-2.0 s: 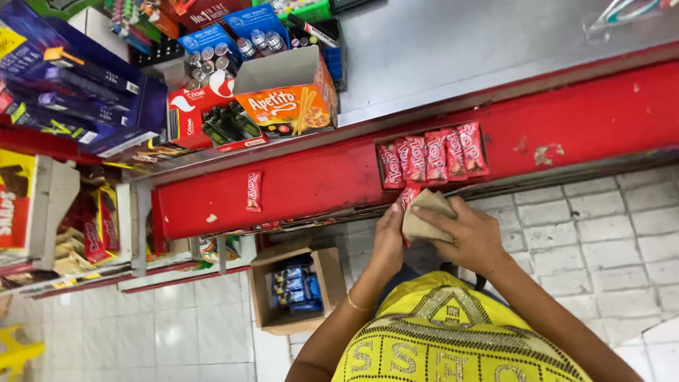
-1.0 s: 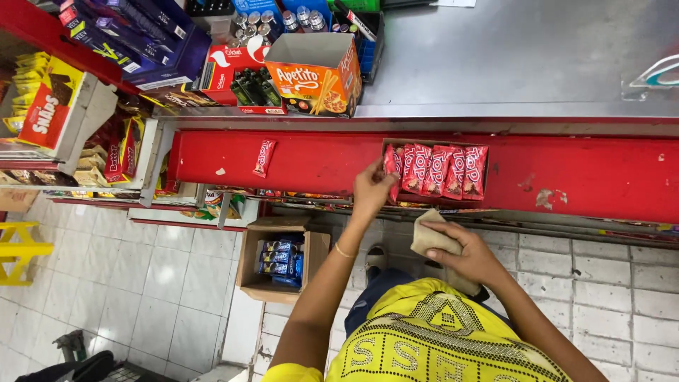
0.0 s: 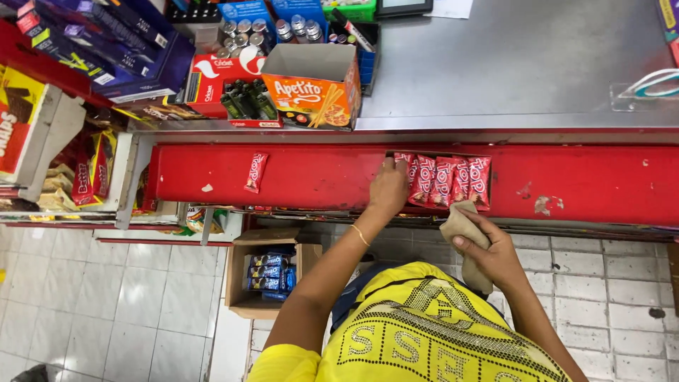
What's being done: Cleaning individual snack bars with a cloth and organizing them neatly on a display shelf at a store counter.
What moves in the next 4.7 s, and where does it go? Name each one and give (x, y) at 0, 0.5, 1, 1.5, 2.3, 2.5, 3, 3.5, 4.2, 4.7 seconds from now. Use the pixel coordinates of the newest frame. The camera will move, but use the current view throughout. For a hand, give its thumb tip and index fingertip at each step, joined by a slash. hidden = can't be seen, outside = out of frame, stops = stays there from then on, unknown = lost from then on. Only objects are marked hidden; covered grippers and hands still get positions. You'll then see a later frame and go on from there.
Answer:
beige cloth: (465, 231) (448, 229) (408, 224) (413, 222) (396, 211) (384, 221) (377, 226) (415, 175) (420, 204) (386, 254)
red Top snack bar: (256, 172) (256, 172) (255, 172) (336, 173) (373, 206) (365, 201) (370, 197) (383, 221) (378, 220) (368, 214)
left hand: (403, 179)/(401, 167) (310, 168)/(306, 175) (266, 183)/(252, 180) (332, 183)/(327, 174) (363, 189)/(368, 192) (354, 185)/(363, 180) (354, 183)/(368, 178) (375, 207)/(390, 203) (363, 203)/(378, 198) (366, 201)/(368, 197)
right hand: (455, 243)/(461, 214) (440, 238)/(444, 209) (399, 243)/(403, 212) (402, 241)/(408, 210) (385, 230)/(392, 196) (378, 242)/(377, 211) (369, 249)/(362, 219) (404, 196)/(408, 163) (408, 223)/(414, 190) (391, 277)/(377, 253)

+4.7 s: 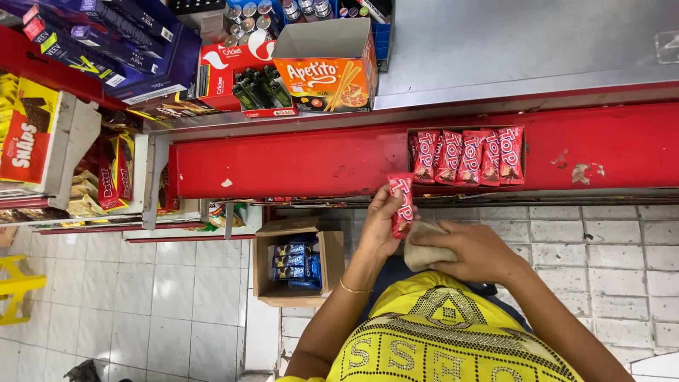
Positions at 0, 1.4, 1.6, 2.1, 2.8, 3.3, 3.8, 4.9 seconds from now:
beige cloth: (426, 246) (436, 227) (427, 243) (460, 241) (478, 235) (499, 218) (523, 198) (592, 206)
red Top snack bar: (401, 205) (413, 203) (402, 198) (424, 157) (428, 147) (426, 153) hidden hidden
cardboard tray of red Top bars: (466, 157) (466, 157) (466, 157) (466, 157) (466, 157) (462, 159) (456, 164) (532, 162)
left hand: (399, 191)/(399, 186) (399, 185)/(417, 195) (381, 176)/(402, 187) (432, 152)/(419, 141) (441, 154)/(421, 127) (435, 163)/(420, 133) (426, 172)/(411, 151) (475, 177)/(467, 157)
right hand: (434, 269)/(416, 245) (430, 250)/(425, 223) (430, 267)/(418, 239) (458, 266)/(450, 234) (470, 260)/(469, 227) (485, 242)/(514, 180) (521, 183)/(532, 159) (600, 187)/(616, 175)

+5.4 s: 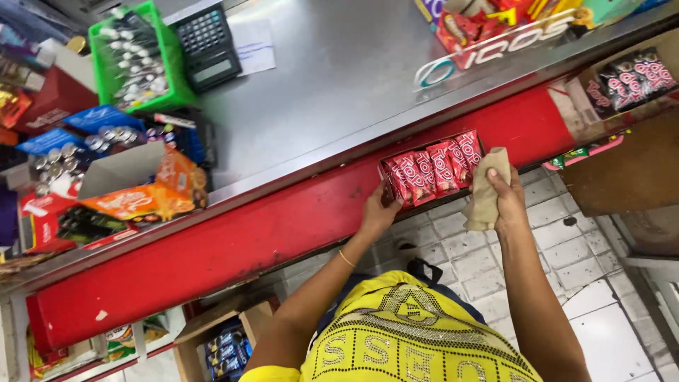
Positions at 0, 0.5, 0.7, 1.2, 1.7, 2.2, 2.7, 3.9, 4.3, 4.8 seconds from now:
beige cloth: (487, 189) (531, 179) (550, 176) (593, 119) (585, 123) (590, 134) (594, 134) (425, 190) (433, 184) (460, 154)
cardboard tray of red Top bars: (432, 170) (470, 161) (474, 161) (469, 151) (469, 151) (504, 134) (514, 127) (357, 187) (349, 189) (339, 190)
cardboard tray of black Top bars: (628, 83) (628, 83) (628, 83) (646, 70) (632, 77) (626, 77) (634, 75) (451, 146) stops
left hand: (403, 200)/(387, 181) (439, 190)/(418, 173) (432, 188)/(412, 180) (432, 180)/(412, 171) (427, 182)/(420, 170) (469, 163)/(451, 153) (488, 153)/(464, 149) (327, 219)/(329, 212) (317, 219)/(316, 211) (306, 211)/(298, 203)
right hand: (487, 170)/(499, 160) (536, 157)/(541, 151) (572, 156)/(556, 156) (589, 118)/(615, 99) (585, 119)/(598, 99) (591, 118)/(609, 104) (593, 120)/(618, 107) (419, 197)/(411, 169) (429, 190)/(425, 160) (458, 149)/(461, 129)

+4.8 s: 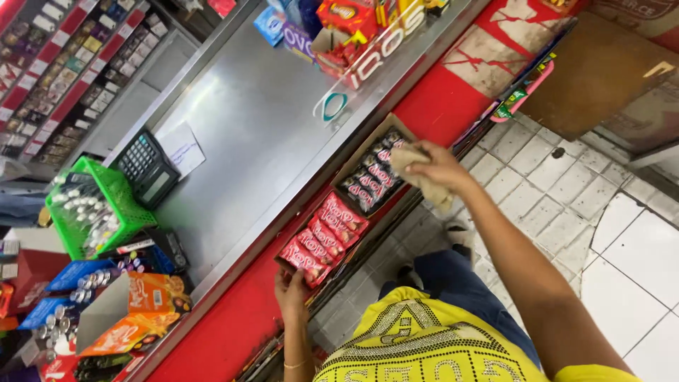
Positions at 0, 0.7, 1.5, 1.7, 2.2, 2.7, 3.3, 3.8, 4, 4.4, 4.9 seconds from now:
beige cloth: (416, 172) (572, 162) outside outside outside outside outside outside outside (599, 13) (550, 14)
cardboard tray of red Top bars: (323, 239) (303, 267) stops
navy and brown Arden packet: hidden hidden hidden hidden outside outside outside (591, 34) (549, 62) (548, 85) (534, 74)
left hand: (298, 270)/(290, 263) (342, 192)/(336, 187) outside outside outside outside outside (565, 6)/(606, 18) (542, 41)/(537, 44) (533, 62)/(527, 58) (488, 62)/(508, 56)
right hand: (410, 170)/(409, 148) (576, 144)/(543, 132) outside outside outside outside outside outside outside (603, 43)/(582, 8) (557, 37)/(534, 7)

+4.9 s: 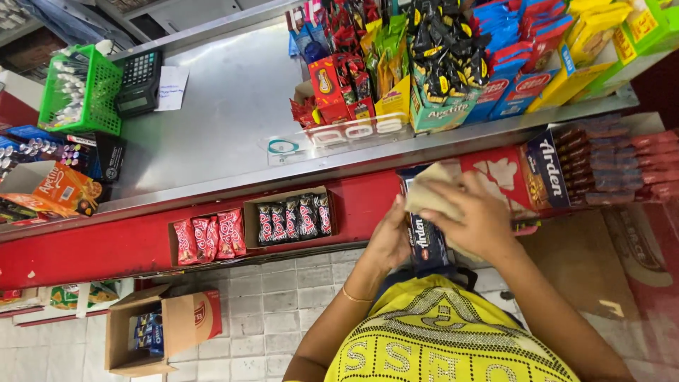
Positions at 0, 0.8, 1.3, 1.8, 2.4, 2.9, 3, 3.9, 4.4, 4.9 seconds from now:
beige cloth: (433, 195) (467, 261) (562, 259) (557, 250) (545, 235) (587, 260) (599, 265) (574, 261) (564, 291) (512, 297)
navy and brown Arden packet: (423, 223) (375, 215) (363, 214) stops
navy Arden display box: (550, 170) (550, 170) (550, 170) (550, 170) (562, 189) (561, 218) (558, 214) (520, 197) (501, 221) (445, 235)
bunch of navy and brown Arden packets: (596, 161) (596, 161) (596, 161) (596, 161) (621, 170) (601, 179) (600, 173) (564, 159) (560, 181) (520, 199)
left hand: (396, 192)/(418, 195) (374, 209)/(360, 202) (444, 205)/(434, 182) (525, 185)/(537, 154) (545, 175)/(543, 158) (531, 213)/(520, 189) (533, 213)/(519, 185) (501, 190)/(483, 174) (486, 197)/(464, 212) (426, 215)/(411, 209)
right hand: (426, 215)/(427, 182) (464, 286)/(459, 253) (549, 275)/(561, 243) (546, 265)/(560, 231) (544, 241)/(572, 233) (576, 259)/(598, 238) (588, 251)/(602, 229) (588, 238)/(562, 241) (583, 268)/(548, 280) (526, 275)/(493, 279)

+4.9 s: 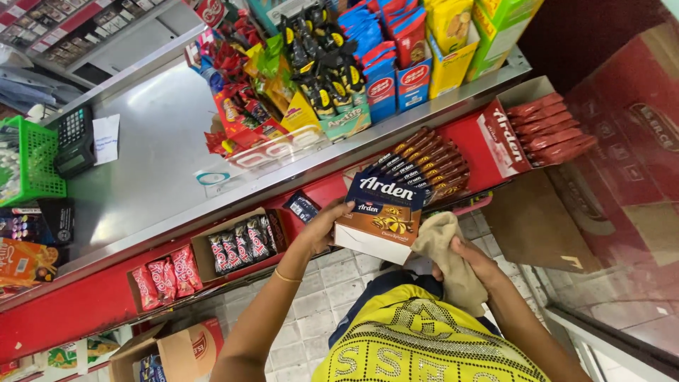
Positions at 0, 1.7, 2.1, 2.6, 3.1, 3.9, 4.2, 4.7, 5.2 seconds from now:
beige cloth: (450, 259) (508, 276) (522, 279) (537, 272) (536, 262) (496, 281) (407, 241) (340, 219) (351, 223)
navy and brown Arden packet: (306, 210) (306, 210) (306, 210) (306, 210) (306, 210) (307, 195) (282, 220) (232, 224) (272, 197)
navy Arden display box: (381, 214) (482, 221) (491, 222) (506, 208) (490, 202) (429, 205) (362, 185) (311, 189) (324, 194)
bunch of navy and brown Arden packets: (422, 166) (422, 212) stops
left hand: (355, 200)/(349, 196) (467, 232)/(453, 201) (450, 238)/(444, 221) (455, 243)/(452, 230) (423, 242)/(422, 233) (322, 192)/(289, 196) (282, 225)/(269, 215) (216, 228)/(207, 227) (263, 196)/(250, 195)
right hand: (457, 235)/(433, 245) (534, 267)/(515, 258) (544, 264)/(534, 269) (557, 255)/(541, 255) (553, 250)/(537, 249) (477, 293)/(479, 261) (416, 261)/(397, 229) (350, 225)/(341, 215) (362, 233)/(352, 219)

